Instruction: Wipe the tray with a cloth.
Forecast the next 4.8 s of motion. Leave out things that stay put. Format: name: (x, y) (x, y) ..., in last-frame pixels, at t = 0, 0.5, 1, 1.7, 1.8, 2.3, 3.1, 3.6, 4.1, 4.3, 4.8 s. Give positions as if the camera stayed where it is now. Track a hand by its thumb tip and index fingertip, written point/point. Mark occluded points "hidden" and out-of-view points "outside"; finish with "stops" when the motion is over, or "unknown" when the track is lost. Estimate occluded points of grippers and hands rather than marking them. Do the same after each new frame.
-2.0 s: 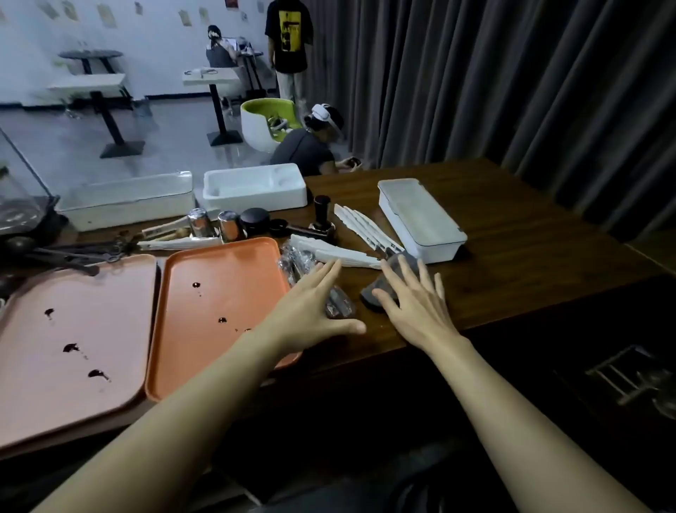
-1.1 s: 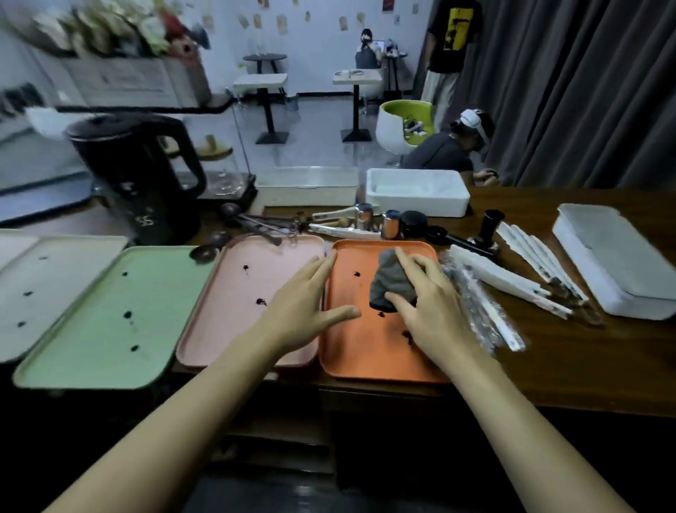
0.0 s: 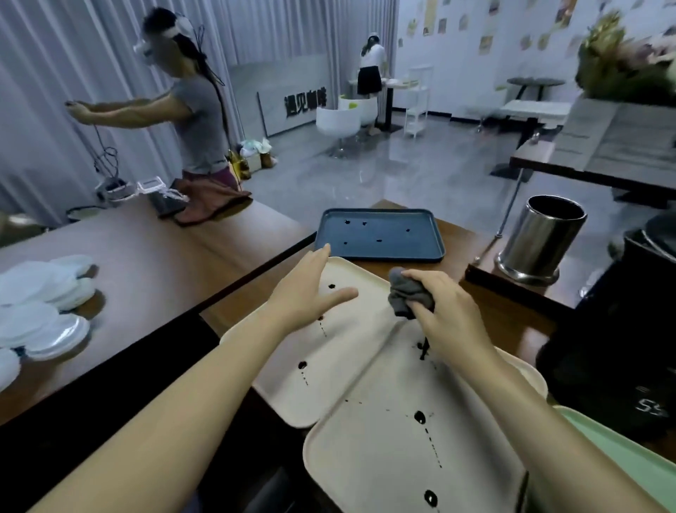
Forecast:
dark gray cloth: (409, 293) (352, 228) (346, 228) (372, 219) (350, 217) (391, 216) (371, 213) (379, 216) (349, 231) (397, 233) (355, 235)
left hand: (358, 288)/(333, 241) (334, 235)/(325, 212) (325, 232)/(324, 214) (322, 232)/(322, 213) (323, 233)/(322, 213) (320, 231)/(322, 211) (323, 232)/(328, 218) (322, 233)/(329, 227) (322, 232)/(330, 227) (321, 232)/(330, 228) (320, 230)/(322, 226)
right hand: (413, 301)/(403, 275) (355, 235)/(351, 219) (339, 237)/(342, 229) (363, 222)/(371, 221) (341, 222)/(347, 217) (382, 219)/(389, 219) (361, 220)/(366, 215) (373, 223)/(375, 220) (345, 243)/(344, 230) (391, 241)/(392, 229) (351, 243)/(349, 232)

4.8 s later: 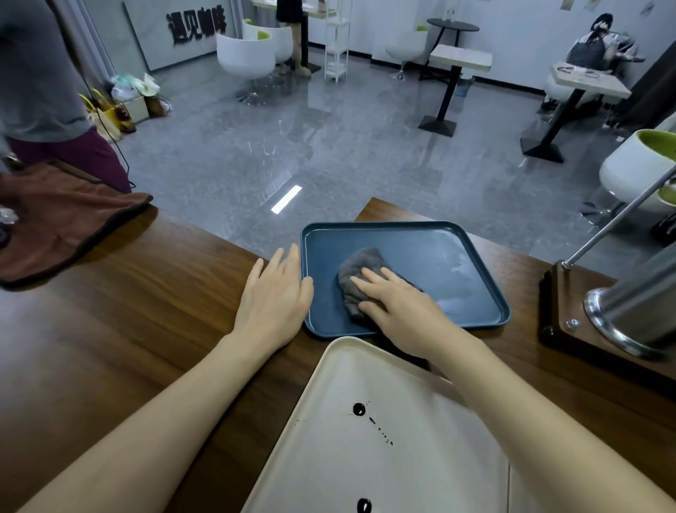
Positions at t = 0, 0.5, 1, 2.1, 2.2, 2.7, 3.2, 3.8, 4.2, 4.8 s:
dark gray cloth: (364, 281) (324, 244) (339, 267) (439, 285) (407, 281) (362, 282) (452, 266) (382, 237) (440, 237) (329, 289)
left hand: (302, 276)/(299, 262) (303, 279)/(302, 256) (303, 278)/(301, 259) (334, 275)/(320, 262) (333, 274)/(319, 258) (326, 269)/(327, 249) (355, 284)/(328, 247) (344, 278)/(325, 250) (334, 314)/(308, 247) (334, 340)/(308, 253)
right hand: (361, 298)/(350, 273) (320, 257)/(314, 243) (342, 284)/(326, 265) (429, 299)/(421, 274) (397, 295)/(390, 271) (355, 302)/(344, 277) (442, 276)/(440, 256) (380, 250)/(370, 237) (433, 245)/(432, 236) (338, 305)/(312, 293)

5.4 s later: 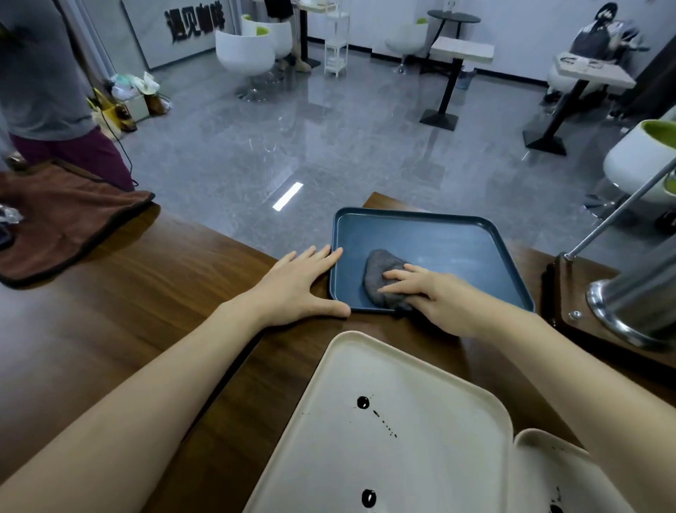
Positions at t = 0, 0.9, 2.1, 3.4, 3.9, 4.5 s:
dark gray cloth: (388, 279) (465, 268) (420, 276) (382, 397) (368, 416) outside
left hand: (351, 309)/(342, 245) (356, 283)/(347, 244) (354, 278)/(340, 240) (307, 481)/(305, 407) (305, 479)/(305, 404) (248, 503)/(260, 432)
right hand: (406, 292)/(376, 288) (458, 279)/(448, 258) (430, 285)/(411, 271) (372, 419)/(370, 399) (366, 436)/(348, 402) outside/(306, 508)

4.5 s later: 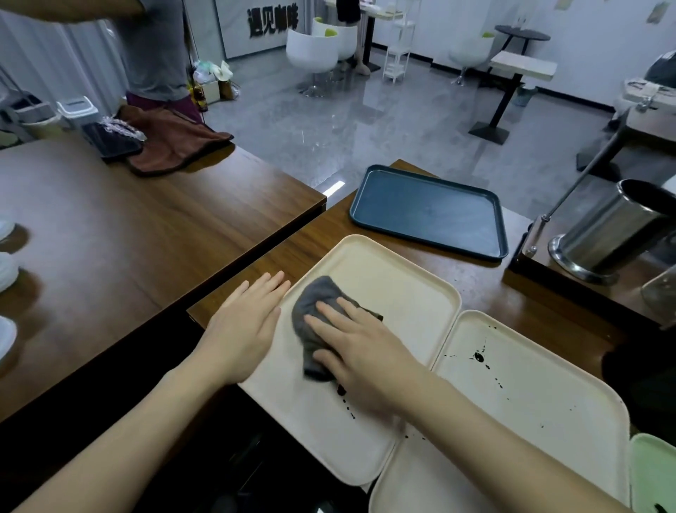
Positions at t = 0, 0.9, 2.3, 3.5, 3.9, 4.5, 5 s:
dark gray cloth: (326, 324) (378, 284) (360, 353) (365, 340) (303, 322) (320, 281) (310, 305)
cream tray: (352, 347) (354, 326) (355, 316) (357, 316) (366, 317) (370, 322) (369, 314)
left hand: (277, 300)/(288, 275) (280, 288)/(292, 267) (280, 330)/(286, 286) (267, 320)/(275, 280) (270, 325)/(274, 281) (279, 330)/(276, 282) (278, 328)/(276, 283)
right hand: (316, 349)/(310, 320) (365, 297)/(363, 269) (344, 383)/(339, 325) (358, 367)/(353, 321) (288, 348)/(284, 310) (305, 296)/(309, 271) (298, 329)/(299, 298)

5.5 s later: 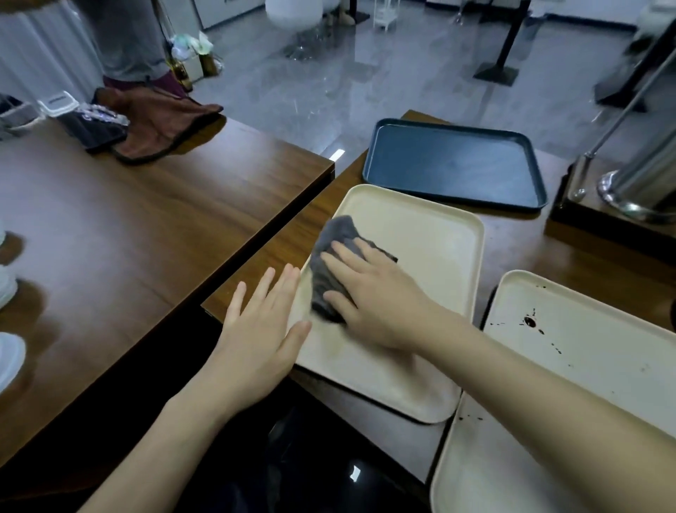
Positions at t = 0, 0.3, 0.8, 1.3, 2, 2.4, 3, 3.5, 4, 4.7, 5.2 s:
dark gray cloth: (340, 265) (352, 231) (364, 220) (399, 314) (356, 331) (337, 317) (328, 310) (341, 316) (387, 352) (377, 220) (400, 342)
cream tray: (386, 292) (386, 295) (386, 299) (395, 296) (392, 303) (395, 300) (397, 302) (395, 304) (394, 307) (387, 303) (393, 308)
left hand: (303, 317)/(297, 263) (305, 315)/(297, 261) (304, 312)/(297, 258) (308, 311)/(309, 270) (299, 314)/(298, 267) (292, 317)/(293, 275) (290, 320)/(294, 278) (291, 318)/(292, 277) (289, 312)/(290, 274) stops
right hand: (325, 293)/(325, 257) (333, 242)/(342, 211) (350, 233)/(351, 211) (391, 348)/(376, 300) (358, 369)/(334, 313) (331, 343)/(318, 301) (327, 333)/(310, 301) (343, 340)/(326, 305) (393, 402)/(369, 353) (371, 235)/(367, 215) (392, 378)/(377, 317)

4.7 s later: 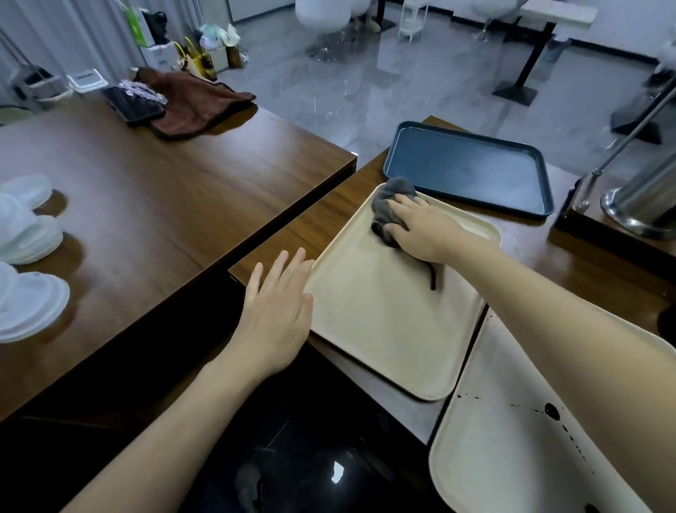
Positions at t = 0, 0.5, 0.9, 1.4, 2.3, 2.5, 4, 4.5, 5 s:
dark gray cloth: (394, 212) (407, 319) (405, 337) (405, 340) (389, 295) (381, 280) (382, 306) (376, 304) (393, 341)
left hand: (303, 285)/(313, 255) (304, 285)/(311, 254) (304, 284)/(312, 252) (304, 284)/(312, 252) (307, 282)/(314, 251) (306, 283)/(316, 251) (295, 302)/(308, 265) (296, 299)/(306, 262) (300, 276)/(299, 246)
right hand: (387, 224)/(384, 206) (397, 348)/(388, 296) (420, 309)/(396, 290) (394, 311)/(390, 305) (374, 317)/(360, 287) (369, 309)/(358, 273) (366, 351)/(331, 326) (330, 375)/(322, 318) (344, 461)/(343, 356)

